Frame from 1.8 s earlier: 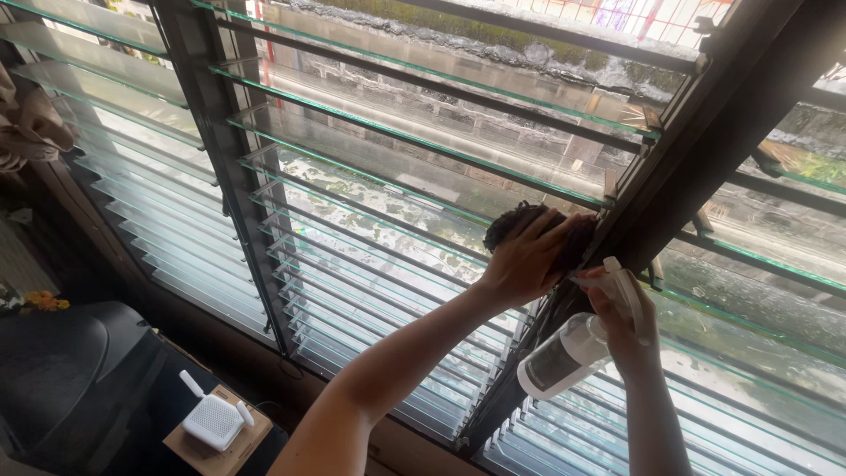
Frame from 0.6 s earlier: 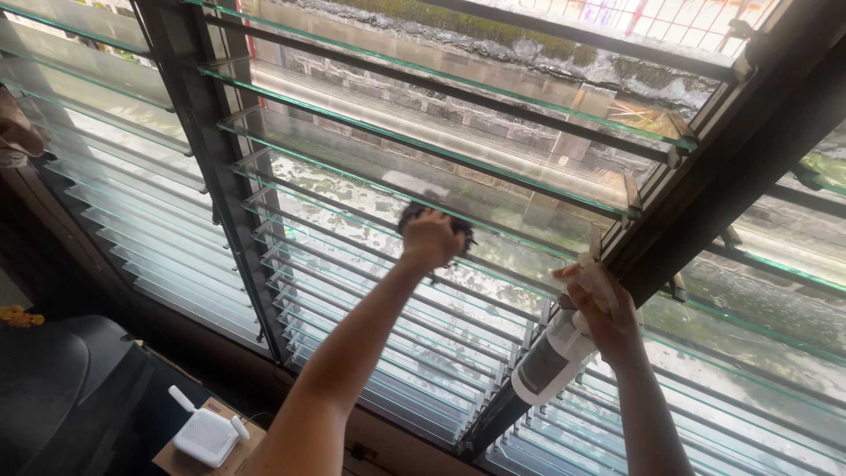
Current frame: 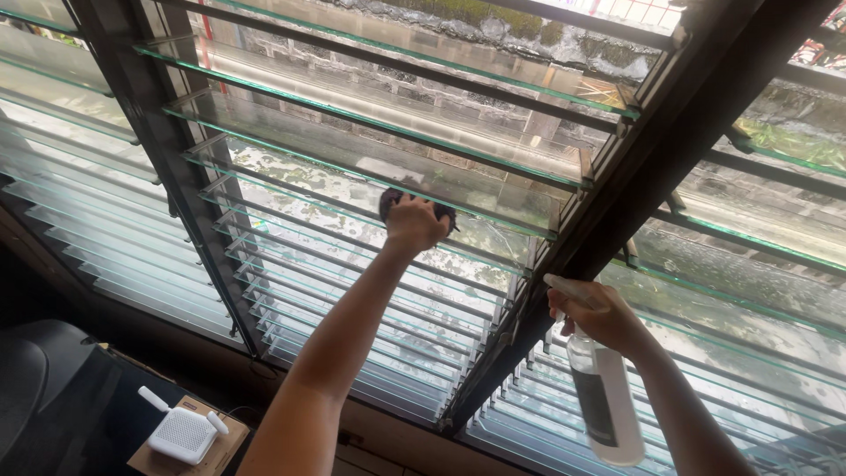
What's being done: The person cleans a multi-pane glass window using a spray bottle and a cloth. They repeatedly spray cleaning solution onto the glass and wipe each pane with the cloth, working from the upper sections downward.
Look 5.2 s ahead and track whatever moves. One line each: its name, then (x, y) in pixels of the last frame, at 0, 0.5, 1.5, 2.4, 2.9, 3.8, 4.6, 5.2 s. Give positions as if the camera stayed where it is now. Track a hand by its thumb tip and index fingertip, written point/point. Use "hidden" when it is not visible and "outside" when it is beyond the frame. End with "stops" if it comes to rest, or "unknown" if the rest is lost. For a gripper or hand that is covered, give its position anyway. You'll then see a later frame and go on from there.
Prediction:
dark purple cloth: (418, 212) (485, 230) (367, 209) (226, 170) (236, 167) (248, 172) (302, 177) (436, 225)
white spray bottle: (603, 390) (584, 393) (479, 341) (382, 304) (343, 280) (354, 296) (446, 332) (506, 358)
left hand: (448, 215)/(431, 206) (509, 242)/(496, 238) (398, 216)/(382, 205) (237, 156)/(226, 150) (237, 158)/(236, 154) (279, 167)/(263, 174) (328, 172)/(307, 183) (464, 225)/(446, 216)
right hand: (553, 297)/(547, 280) (551, 297)/(543, 292) (461, 267)/(458, 265) (360, 234)/(351, 236) (302, 210)/(305, 213) (317, 225)/(324, 229) (442, 261)/(440, 257) (513, 287)/(509, 282)

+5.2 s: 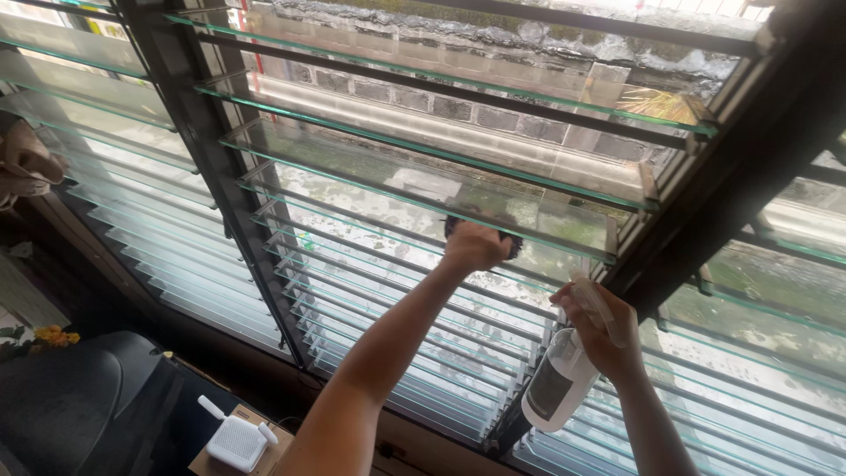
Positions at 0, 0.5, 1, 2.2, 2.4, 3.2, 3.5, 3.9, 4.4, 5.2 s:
dark purple cloth: (482, 237) (545, 260) (487, 255) (318, 210) (292, 203) (269, 179) (295, 185) (428, 218) (500, 234) (510, 245)
white spray bottle: (562, 373) (579, 379) (537, 374) (459, 331) (441, 328) (443, 326) (444, 328) (456, 325) (546, 360) (525, 355)
left hand: (512, 236)/(492, 227) (575, 283)/(563, 261) (489, 268)/(487, 265) (336, 225)/(335, 206) (308, 215)/(307, 197) (278, 177)/(270, 182) (328, 184)/(309, 187) (454, 215)/(447, 218) (530, 237)/(516, 240) (535, 275)/(516, 245)
right hand: (567, 300)/(562, 295) (585, 307)/(578, 299) (539, 300)/(532, 289) (452, 268)/(449, 259) (431, 264)/(430, 257) (434, 262)/(431, 254) (429, 266)/(427, 260) (445, 271)/(441, 258) (550, 297)/(546, 286) (532, 295)/(525, 280)

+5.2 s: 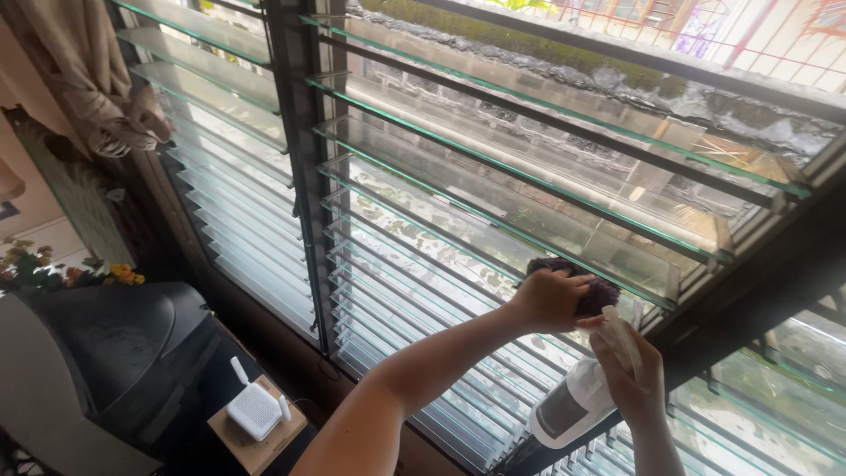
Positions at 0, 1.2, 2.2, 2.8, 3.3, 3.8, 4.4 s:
dark purple cloth: (575, 287) (363, 175) (350, 242) (362, 220) (332, 251) (351, 213) (387, 230)
white spray bottle: (578, 397) (500, 355) (484, 345) (412, 312) (419, 320) (460, 356) (505, 408)
left hand: (596, 322)/(580, 289) (389, 175)/(369, 172) (354, 243)/(362, 235) (387, 240)/(361, 223) (308, 248)/(319, 229) (375, 219)/(360, 216) (410, 237)/(398, 231)
right hand: (596, 338)/(591, 323) (509, 292)/(508, 286) (489, 295)/(487, 288) (374, 236)/(377, 244) (382, 244)/(388, 254) (430, 275)/(433, 282) (488, 334)/(486, 328)

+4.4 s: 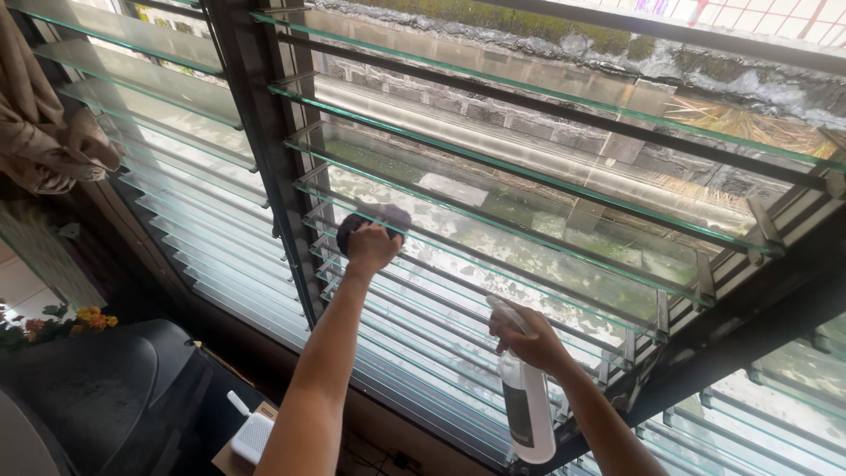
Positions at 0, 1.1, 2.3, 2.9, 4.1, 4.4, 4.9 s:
dark purple cloth: (373, 231) (495, 269) (356, 199) (358, 213) (412, 258) (360, 233) (366, 234)
white spray bottle: (526, 399) (560, 423) (536, 400) (549, 420) (545, 429) (542, 430) (546, 439)
left hand: (398, 235)/(384, 230) (526, 277)/(512, 254) (379, 194)/(364, 193) (380, 219)/(362, 222) (408, 263)/(419, 255) (355, 237)/(369, 223) (368, 241)/(374, 228)
right hand: (497, 326)/(493, 320) (526, 354)/(520, 357) (517, 354)/(513, 351) (528, 364)/(522, 351) (518, 372)/(509, 359) (517, 373)/(511, 363) (529, 376)/(524, 359)

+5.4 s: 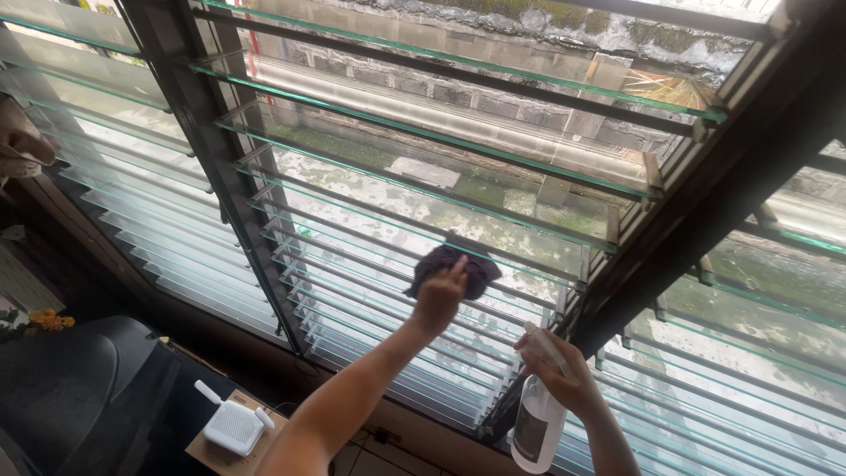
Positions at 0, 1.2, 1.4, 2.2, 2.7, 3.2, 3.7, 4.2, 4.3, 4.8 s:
dark purple cloth: (455, 272) (515, 269) (481, 251) (318, 215) (319, 211) (434, 249) (423, 310) (397, 270) (371, 282) (331, 263)
white spray bottle: (539, 415) (578, 417) (559, 401) (481, 378) (498, 386) (488, 386) (486, 386) (411, 335) (401, 322) (377, 314)
left hand: (458, 277)/(459, 276) (549, 272)/(523, 266) (508, 250)/(482, 250) (335, 213)/(321, 210) (344, 213)/(327, 213) (458, 268)/(443, 255) (426, 320)/(434, 300) (405, 303)/(403, 281) (398, 300)/(394, 277) (354, 277)/(352, 261)
right hand: (525, 355)/(518, 339) (570, 364)/(561, 354) (547, 357)/(541, 340) (474, 325)/(468, 321) (488, 344)/(486, 331) (483, 332)/(476, 325) (478, 334)/(470, 317) (362, 272)/(370, 276) (345, 262)/(360, 262) (337, 261)/(344, 257)

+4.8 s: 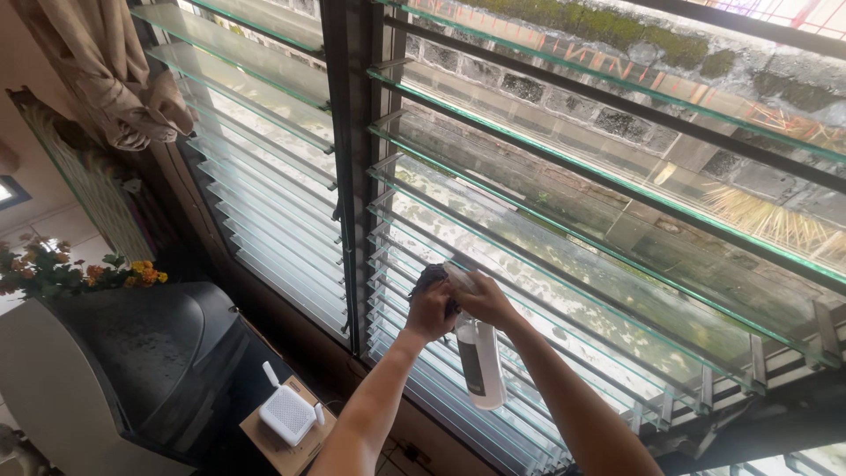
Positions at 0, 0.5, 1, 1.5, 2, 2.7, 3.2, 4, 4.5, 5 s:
dark purple cloth: (436, 287) (434, 283) (406, 257) (420, 246) (475, 282) (557, 335) (622, 374) (590, 357) (488, 299) (436, 265)
white spray bottle: (478, 353) (478, 359) (524, 425) outside outside outside outside outside outside outside
left hand: (458, 307)/(458, 289) (458, 301)/(458, 289) (416, 270)/(412, 238) (437, 246)/(428, 224) (494, 288)/(487, 263) (586, 340)/(563, 337) (659, 382)/(635, 378) (576, 367)/(585, 361) (479, 302)/(482, 304) (426, 270)/(434, 270)
right hand: (449, 288)/(452, 284) (452, 289)/(456, 285) (504, 357)/(500, 357) (554, 427)/(554, 432) (567, 445)/(564, 447) outside outside (600, 469)/(598, 442) (563, 446)/(555, 434) (609, 437)/(601, 425)

